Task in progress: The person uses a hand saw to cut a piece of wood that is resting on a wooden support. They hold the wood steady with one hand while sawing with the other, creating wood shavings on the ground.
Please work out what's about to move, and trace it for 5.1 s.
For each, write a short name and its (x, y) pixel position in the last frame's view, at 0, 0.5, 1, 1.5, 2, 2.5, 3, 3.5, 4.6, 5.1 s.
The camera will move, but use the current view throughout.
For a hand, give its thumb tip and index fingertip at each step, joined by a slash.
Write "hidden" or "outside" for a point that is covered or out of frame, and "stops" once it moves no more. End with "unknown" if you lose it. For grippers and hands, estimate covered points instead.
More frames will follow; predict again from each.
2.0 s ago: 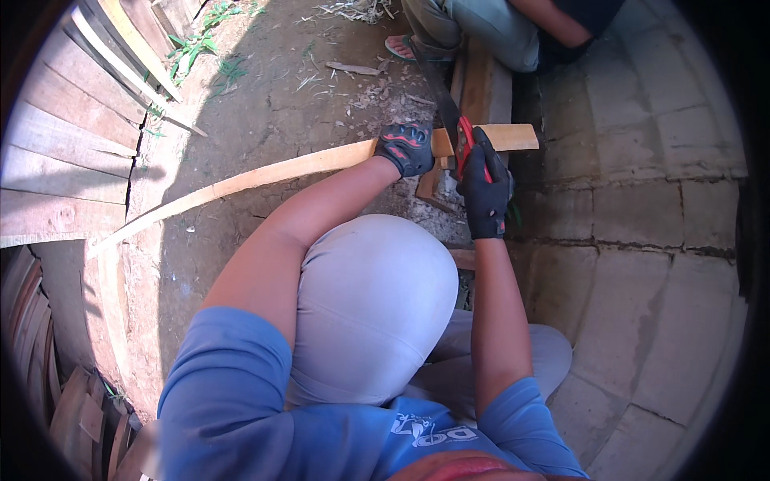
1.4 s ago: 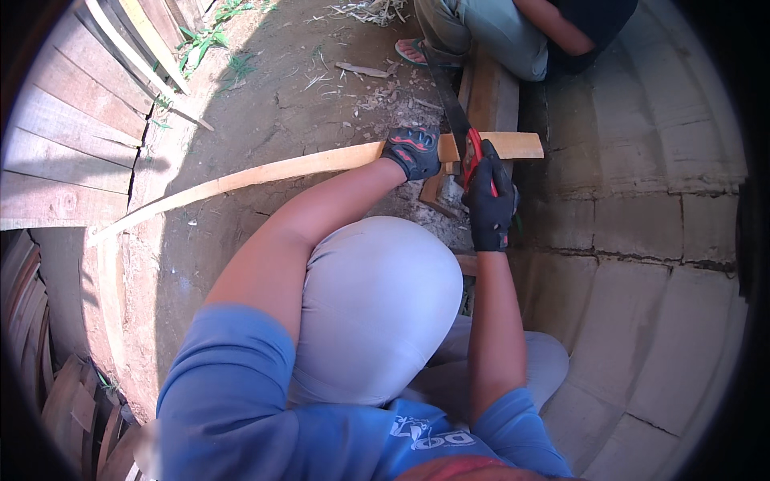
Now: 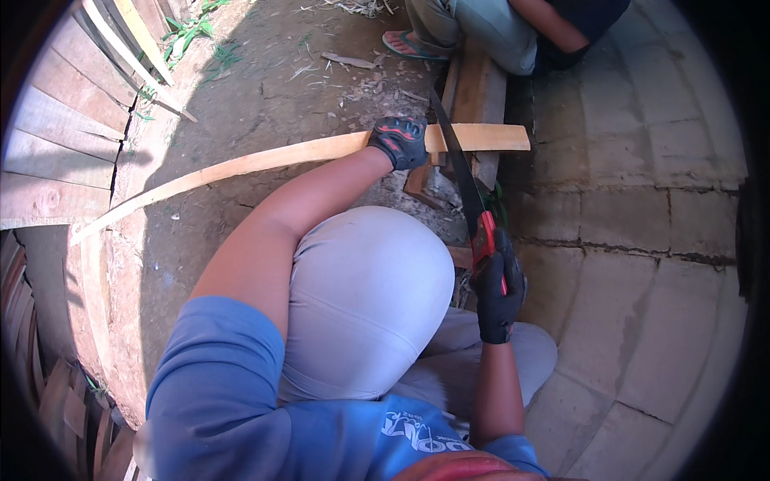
hand saw with red handle: (469, 192) (472, 211) (443, 103) (477, 234) (440, 106) (470, 187) (465, 171) (446, 129) (444, 125) (483, 258)
right hand: (497, 256)/(501, 231) (496, 274)/(498, 250) (464, 136)/(465, 120) (506, 304)/(510, 281) (465, 136)/(467, 121) (502, 246)/(505, 222) (492, 228)/(493, 205) (479, 169)/(479, 153) (463, 150)/(464, 133) (497, 325)/(501, 301)

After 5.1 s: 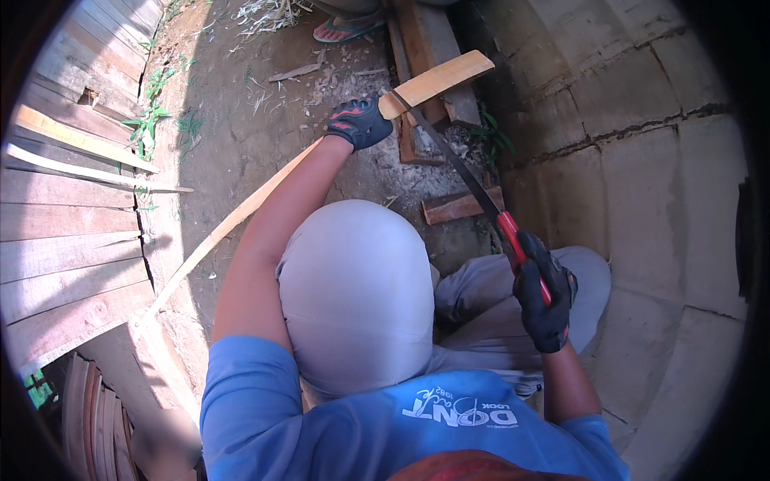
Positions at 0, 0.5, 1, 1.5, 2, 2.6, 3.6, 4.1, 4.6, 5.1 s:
hand saw with red handle: (484, 200) (397, 83) (474, 170) (393, 89) (485, 186) (414, 107) (402, 96) (419, 116) (424, 117) (418, 104)
long tapered wooden strip: (289, 170) (291, 167) (292, 178) (295, 178) (302, 173) (312, 182) (311, 178) (319, 189) (318, 189) (312, 180)
left hand: (386, 122)/(377, 108) (385, 118)/(374, 104) (388, 125)/(383, 113) (390, 131)/(382, 116) (395, 129)/(384, 117) (407, 140)/(397, 128) (403, 142)/(394, 128) (411, 157)/(401, 145) (412, 159)/(402, 147) (408, 143)/(394, 129)
right hand: (524, 264)/(521, 236) (433, 93)/(428, 83) (519, 212)/(508, 189) (417, 100)/(411, 88) (529, 244)/(523, 218) (458, 134)/(453, 115) (438, 113)/(435, 100) (447, 148)/(447, 130) (457, 148)/(455, 131) (448, 137)/(443, 120)

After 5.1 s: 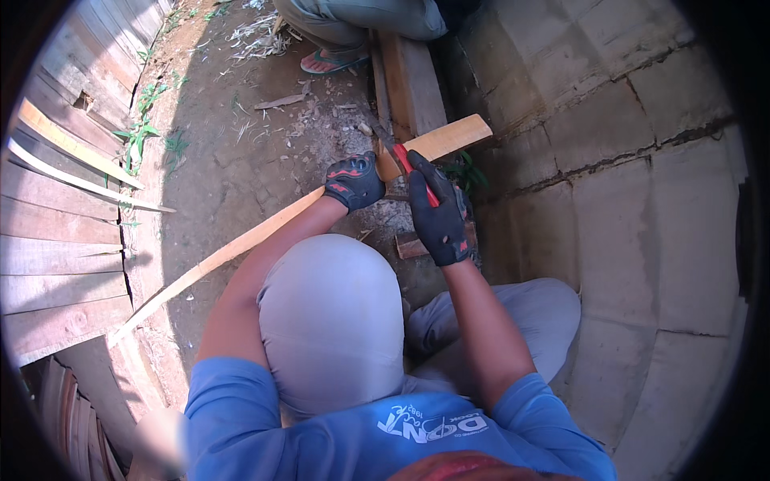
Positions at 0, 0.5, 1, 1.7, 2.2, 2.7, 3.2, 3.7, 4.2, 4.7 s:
hand saw with red handle: (391, 144) (383, 153) (402, 168) (412, 184) (386, 140) (472, 261) (470, 263) (462, 252) (413, 178) (388, 132)
right hand: (418, 178)/(414, 160) (403, 182)/(401, 160) (442, 202)/(436, 180) (456, 223)/(450, 201) (428, 161)/(425, 144) (527, 323)/(524, 292) (521, 319)/(519, 288) (512, 312)/(509, 277) (448, 215)/(445, 191) (401, 146)/(401, 139)

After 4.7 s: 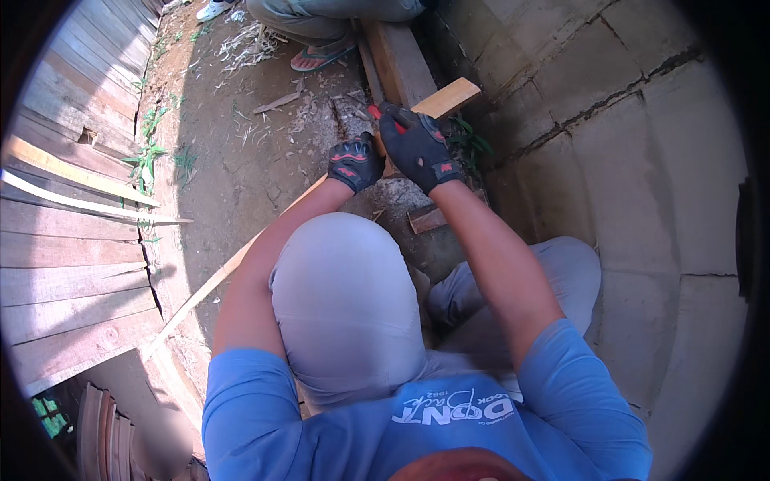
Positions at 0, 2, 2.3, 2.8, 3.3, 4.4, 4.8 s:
hand saw with red handle: (372, 111) (376, 120) (467, 217) (367, 119) (377, 124) (367, 119) (430, 180)
long tapered wooden strip: (289, 210) (299, 205) (298, 205) (296, 208) (294, 206) (284, 211) (272, 218)
right hand: (385, 121)/(386, 115) (412, 144)/(406, 127) (515, 264)/(507, 238) (390, 133)/(391, 120) (410, 154)/(406, 136) (399, 137)/(395, 123) (480, 223)/(472, 200)

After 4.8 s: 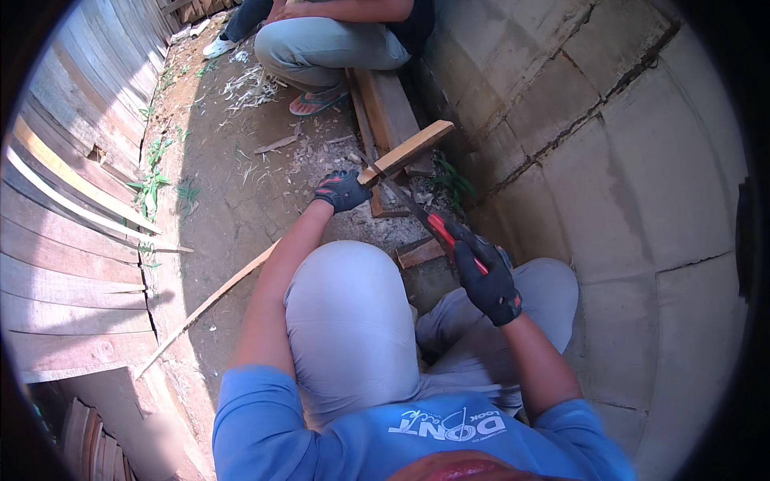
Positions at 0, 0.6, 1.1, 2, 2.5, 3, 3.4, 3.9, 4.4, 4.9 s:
hand saw with red handle: (420, 212) (450, 222) (397, 195) (379, 165) (383, 171) (458, 230) (453, 217) (370, 159) (365, 151) (364, 150)
long tapered wooden strip: (274, 247) (284, 235) (279, 228) (294, 241) stops
left hand: (374, 193)/(363, 183) (366, 180)/(353, 164) (357, 171)/(349, 161) (373, 189)/(364, 179) (368, 186)/(364, 178) (377, 190)/(364, 177) stops
right hand: (464, 248)/(457, 229) (498, 263)/(489, 241) (447, 212)/(436, 191) (414, 176)/(411, 163) (412, 189)/(407, 176) (509, 270)/(500, 251) (515, 246)/(505, 226) (403, 176)/(397, 164) (392, 165)/(390, 152) (396, 162)/(393, 150)

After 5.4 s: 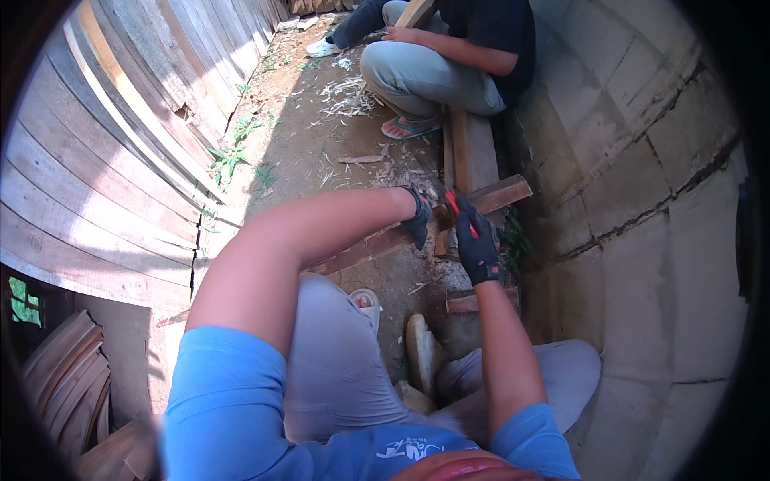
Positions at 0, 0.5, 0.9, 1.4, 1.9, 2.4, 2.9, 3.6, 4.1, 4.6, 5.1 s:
hand saw with red handle: (448, 198) (459, 203) (447, 197) (441, 205) (439, 201) (452, 207) (453, 218) (453, 207) (460, 227) (481, 273) (485, 277)
long tapered wooden strip: (355, 253) (360, 258) (344, 257) (359, 278) (351, 281) (357, 271) (361, 276) (364, 274) (369, 272) stops
left hand: (422, 251)/(418, 225) (450, 233)/(440, 209) (445, 231)/(436, 204) (461, 224)/(449, 203) (452, 245)/(450, 224) (445, 240)/(442, 229) (454, 246)/(449, 235) (450, 244)/(445, 229) stops
right hand: (466, 214)/(464, 202) (470, 216)/(468, 202) (471, 210)/(469, 198) (460, 225)/(462, 211) (459, 215)/(460, 205) (477, 224)/(478, 212) (459, 252)/(468, 224) (477, 229)/(483, 215) (484, 258)/(486, 239) (508, 318)/(514, 296) (517, 318)/(521, 293)

